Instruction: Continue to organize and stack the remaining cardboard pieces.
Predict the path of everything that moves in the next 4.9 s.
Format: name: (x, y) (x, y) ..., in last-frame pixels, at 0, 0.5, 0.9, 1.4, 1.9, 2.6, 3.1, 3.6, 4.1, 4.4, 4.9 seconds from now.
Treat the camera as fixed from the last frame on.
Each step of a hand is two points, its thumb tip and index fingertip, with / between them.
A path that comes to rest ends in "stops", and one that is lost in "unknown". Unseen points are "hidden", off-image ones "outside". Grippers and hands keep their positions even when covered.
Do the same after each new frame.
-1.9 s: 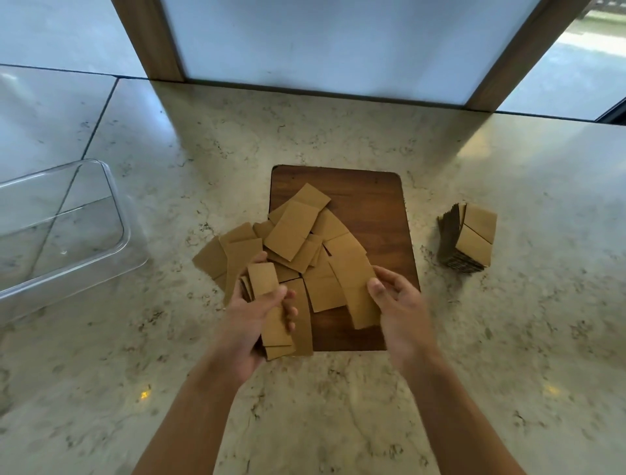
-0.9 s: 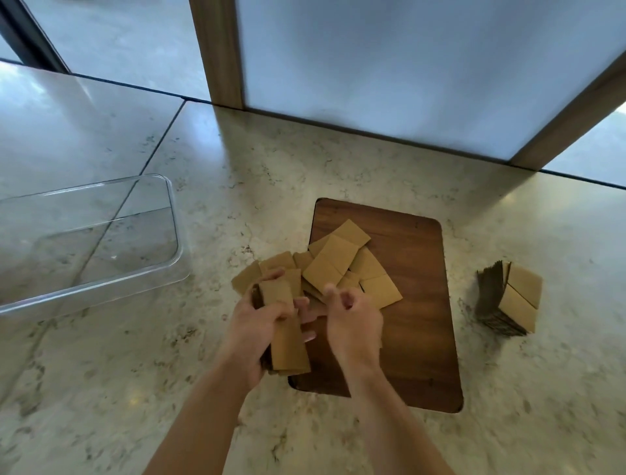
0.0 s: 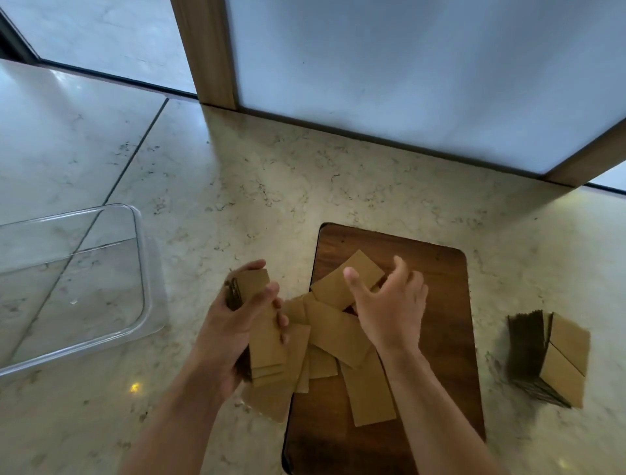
hand-gathered stack of brown cardboard pieces: (258, 325) (275, 365) (219, 386) (201, 421) (174, 444) (196, 420) (242, 394) (212, 402) (171, 403) (189, 389) (189, 392)
brown cardboard piece: (345, 280) (319, 312) (223, 391) hidden hidden hidden hidden hidden hidden hidden hidden
brown cardboard piece: (337, 331) (337, 331) (346, 324) (377, 341) (184, 432) hidden hidden hidden hidden hidden hidden
brown cardboard piece: hidden hidden hidden (344, 371) (344, 371) (370, 351) (227, 433) hidden hidden hidden hidden
brown cardboard piece: hidden hidden (284, 362) (284, 362) (284, 362) (284, 362) (284, 362) (253, 382) (150, 431) hidden hidden
brown cardboard piece: (237, 365) (237, 365) (237, 365) (237, 365) (237, 365) (237, 365) (237, 365) (237, 365) (237, 365) (237, 365) (256, 337)
brown cardboard piece: (323, 362) (323, 362) (323, 362) (323, 362) (323, 362) (323, 362) (323, 362) (323, 362) (323, 362) (323, 362) (261, 408)
left hand: (281, 290)/(269, 264) (307, 296)/(320, 302) (235, 351)/(223, 300) (198, 366)/(199, 338) (187, 412)/(171, 364) (224, 378)/(203, 344) (256, 363)/(237, 328) (235, 361)/(223, 328) (186, 362)/(171, 332) (208, 337)/(179, 326) (212, 342)/(185, 328)
right hand: (342, 273)/(390, 257) (317, 273)/(311, 256) (342, 330)/(362, 306) (396, 329)/(395, 331) (277, 366)/(335, 339) (360, 333)/(380, 302) (292, 334)/(293, 361) (273, 339)/(281, 338) (275, 332)/(285, 324) (243, 348)/(303, 302) (263, 334)/(276, 318)

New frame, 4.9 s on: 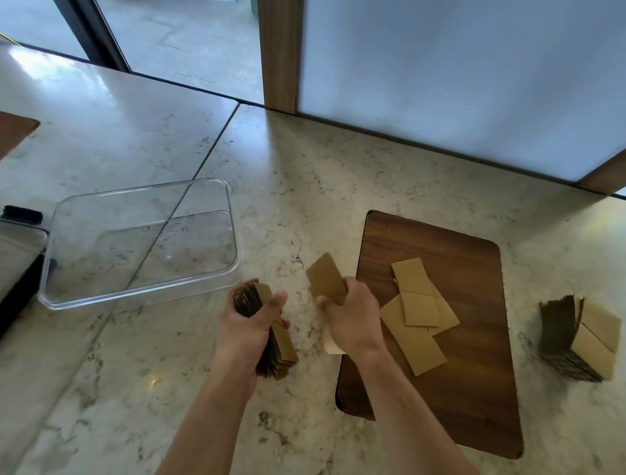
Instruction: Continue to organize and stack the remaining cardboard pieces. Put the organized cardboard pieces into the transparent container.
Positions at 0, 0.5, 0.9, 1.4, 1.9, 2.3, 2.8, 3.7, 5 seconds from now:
hand-gathered stack of brown cardboard pieces: (266, 328) (318, 318) (339, 314) (350, 324) (342, 326) (339, 332) (336, 331) (429, 309) (449, 286)
brown cardboard piece: (416, 292) (416, 292) (416, 292) (416, 292) (416, 292) (421, 307) (414, 311) hidden hidden
brown cardboard piece: (444, 311) (444, 311) (453, 301) (462, 290) (348, 311) hidden hidden hidden hidden
brown cardboard piece: (415, 339) (415, 339) (415, 339) (415, 339) (415, 339) (415, 339) (403, 325) hidden hidden
brown cardboard piece: (328, 282) (330, 307) hidden hidden hidden hidden hidden hidden hidden
brown cardboard piece: (334, 333) (359, 342) hidden hidden hidden hidden hidden hidden hidden
left hand: (287, 288)/(262, 280) (327, 305)/(329, 274) (348, 288)/(335, 265) (380, 296)/(357, 284) (362, 319)/(359, 296) (373, 316)/(345, 299) (365, 309)/(341, 291) (426, 305)/(410, 263) (436, 257)/(440, 248)
right hand: (321, 293)/(331, 283) (369, 306)/(359, 280) (434, 277)/(438, 273) (461, 289)/(463, 293) (434, 302)/(444, 297) (429, 309)/(449, 295) (412, 300)/(411, 291) (433, 335)/(448, 281) (450, 309)/(464, 280)

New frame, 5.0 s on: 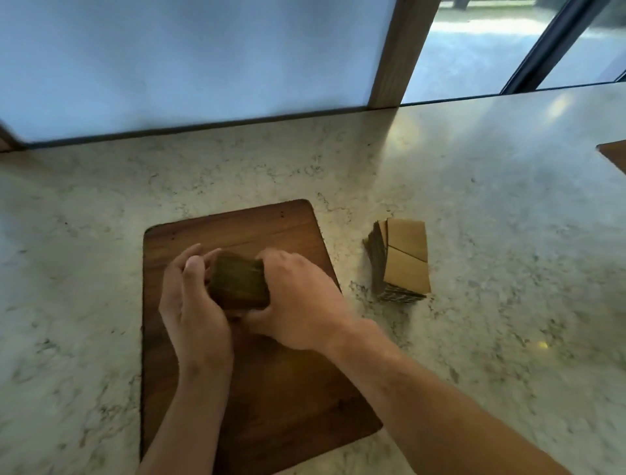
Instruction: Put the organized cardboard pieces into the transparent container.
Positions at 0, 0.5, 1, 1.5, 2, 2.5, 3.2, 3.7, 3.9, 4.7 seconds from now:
hand-gathered stack of brown cardboard pieces: (240, 281) (464, 246) (418, 245) (418, 244) (412, 247) (380, 263) (182, 314) (205, 302) stops
thick stack of brown cardboard pieces: (399, 260) (399, 260) (399, 260) (399, 260) (411, 264) (378, 272) (184, 296) (208, 281) stops
left hand: (190, 262)/(204, 244) (356, 207)/(354, 209) (386, 205)/(407, 207) (364, 211)/(382, 200) (408, 223)/(402, 220) (382, 249)/(379, 237) (143, 322)/(132, 278) (138, 306)/(158, 266) (157, 307)/(164, 266) (156, 301)/(162, 261)
right hand: (240, 312)/(250, 267) (468, 232)/(452, 230) (420, 234)/(403, 237) (443, 215)/(424, 242) (402, 232)/(392, 248) (377, 273)/(374, 249) (220, 359)/(166, 251) (225, 358)/(231, 238) (217, 356)/(228, 238) (221, 344)/(239, 240)

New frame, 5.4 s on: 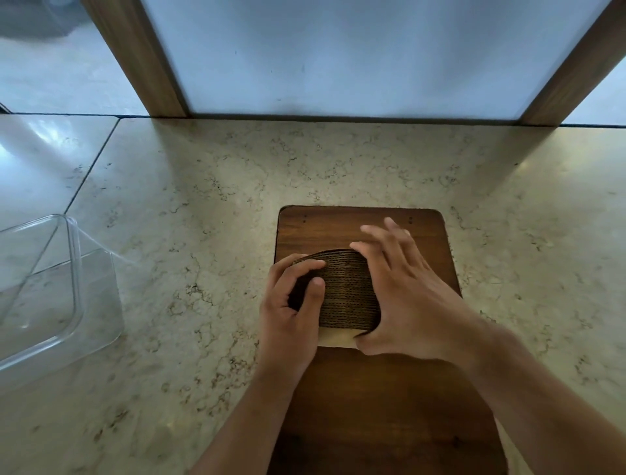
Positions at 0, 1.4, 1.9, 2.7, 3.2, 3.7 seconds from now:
hand-gathered stack of brown cardboard pieces: (337, 296) outside outside outside outside outside
thick stack of brown cardboard pieces: (339, 276) outside outside outside outside outside
left hand: (319, 277)/(325, 263) outside outside outside outside outside
right hand: (348, 343)/(349, 239) outside outside outside outside outside

